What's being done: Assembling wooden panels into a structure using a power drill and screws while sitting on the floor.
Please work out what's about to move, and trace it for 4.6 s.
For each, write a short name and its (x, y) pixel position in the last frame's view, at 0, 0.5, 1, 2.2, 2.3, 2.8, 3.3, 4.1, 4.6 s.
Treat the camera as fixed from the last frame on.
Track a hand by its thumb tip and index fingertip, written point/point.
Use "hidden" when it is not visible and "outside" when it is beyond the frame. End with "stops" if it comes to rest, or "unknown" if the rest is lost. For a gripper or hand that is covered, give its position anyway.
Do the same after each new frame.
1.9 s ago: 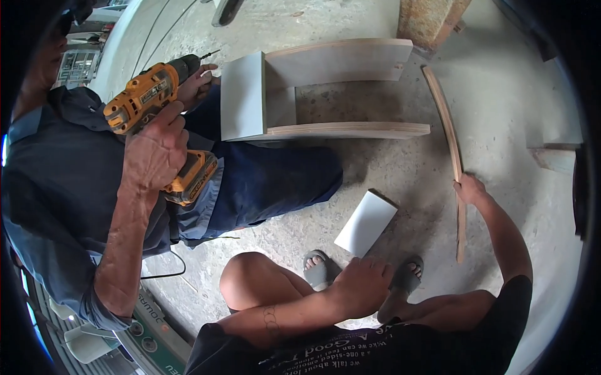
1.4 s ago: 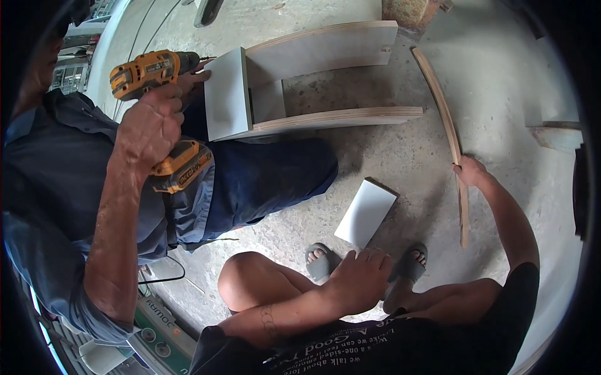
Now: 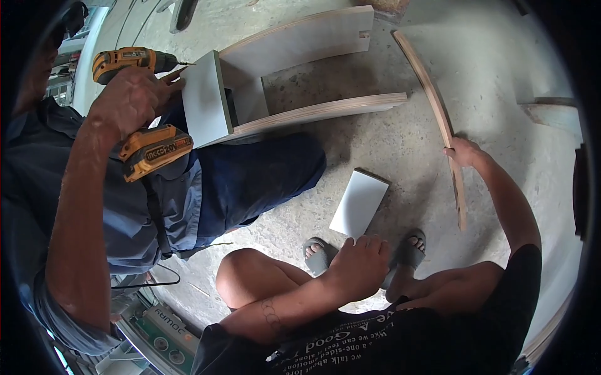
left hand: (380, 270)/(379, 246) (382, 273)/(381, 249) (383, 275)/(382, 252) (384, 277)/(381, 262) (388, 277)/(386, 265) (391, 279)/(386, 266) (384, 287)/(381, 264) stops
right hand: (446, 151)/(453, 148) (447, 154)/(453, 150) (446, 155)/(451, 151) (446, 151)/(451, 151) (452, 156)/(456, 155) (452, 158)/(456, 156) (450, 160)/(459, 164) stops

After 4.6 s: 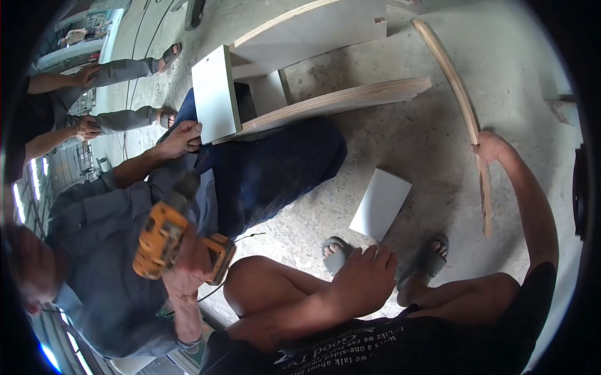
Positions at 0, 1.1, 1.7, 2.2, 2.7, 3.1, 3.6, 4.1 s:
white plywood panel assembly: (282, 73) (282, 73) (282, 73) (282, 73) (282, 73) (289, 79) stops
left hand: (390, 283)/(390, 257) (393, 284)/(393, 259) (393, 285)/(392, 259) (391, 284)/(392, 256) (287, 208)/(274, 168) (246, 130)/(236, 114) (246, 131)/(237, 118) (281, 169)/(278, 142)
right hand: (472, 145)/(484, 151) (472, 149)/(483, 153) (472, 149)/(481, 149) (472, 149)/(483, 149) (463, 131)/(478, 130) (395, 87)/(407, 64) (392, 94)/(404, 81) (398, 96)/(408, 84)

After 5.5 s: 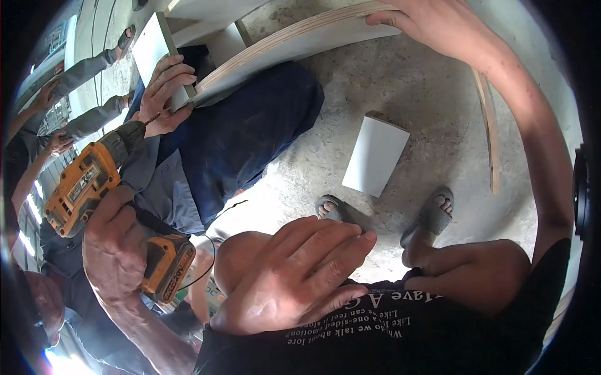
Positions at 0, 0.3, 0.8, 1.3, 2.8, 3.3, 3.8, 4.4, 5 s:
left hand: (360, 296)/(374, 242) (360, 298)/(369, 245) (355, 299)/(365, 246) (353, 302)/(365, 247) (352, 310)/(365, 256) (352, 311)/(362, 257) (353, 309)/(362, 253) (352, 308)/(361, 250) (354, 301)/(361, 247)
right hand: (380, 20)/(398, 9) (362, 59)/(379, 41) (421, 286)/(415, 264) (439, 304)/(424, 290) (443, 308)/(425, 297) (445, 308)/(427, 300) (445, 309)/(427, 299) (446, 311)/(428, 301) (366, 188)/(362, 169)

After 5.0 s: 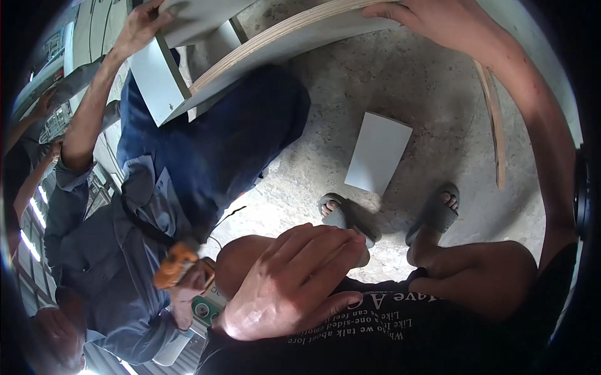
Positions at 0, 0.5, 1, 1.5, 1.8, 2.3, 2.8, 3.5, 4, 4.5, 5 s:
white plywood panel assembly: (235, 28) (233, 24) (202, 38) (128, 70) stops
left hand: (356, 299)/(363, 247) (356, 295)/(361, 246) (356, 296)/(357, 234) (371, 298)/(370, 243) (391, 237)/(381, 202) (318, 325)/(312, 309) (334, 351)/(323, 335) (349, 329)/(343, 317) stops
right hand: (370, 186)/(366, 165) (374, 10)/outside (283, 5)/outside (335, 30)/outside (504, 144)/(515, 111) (436, 341)/(455, 326) (399, 367)/(434, 351) (403, 347)/(425, 330) (411, 344)/(432, 328) stops

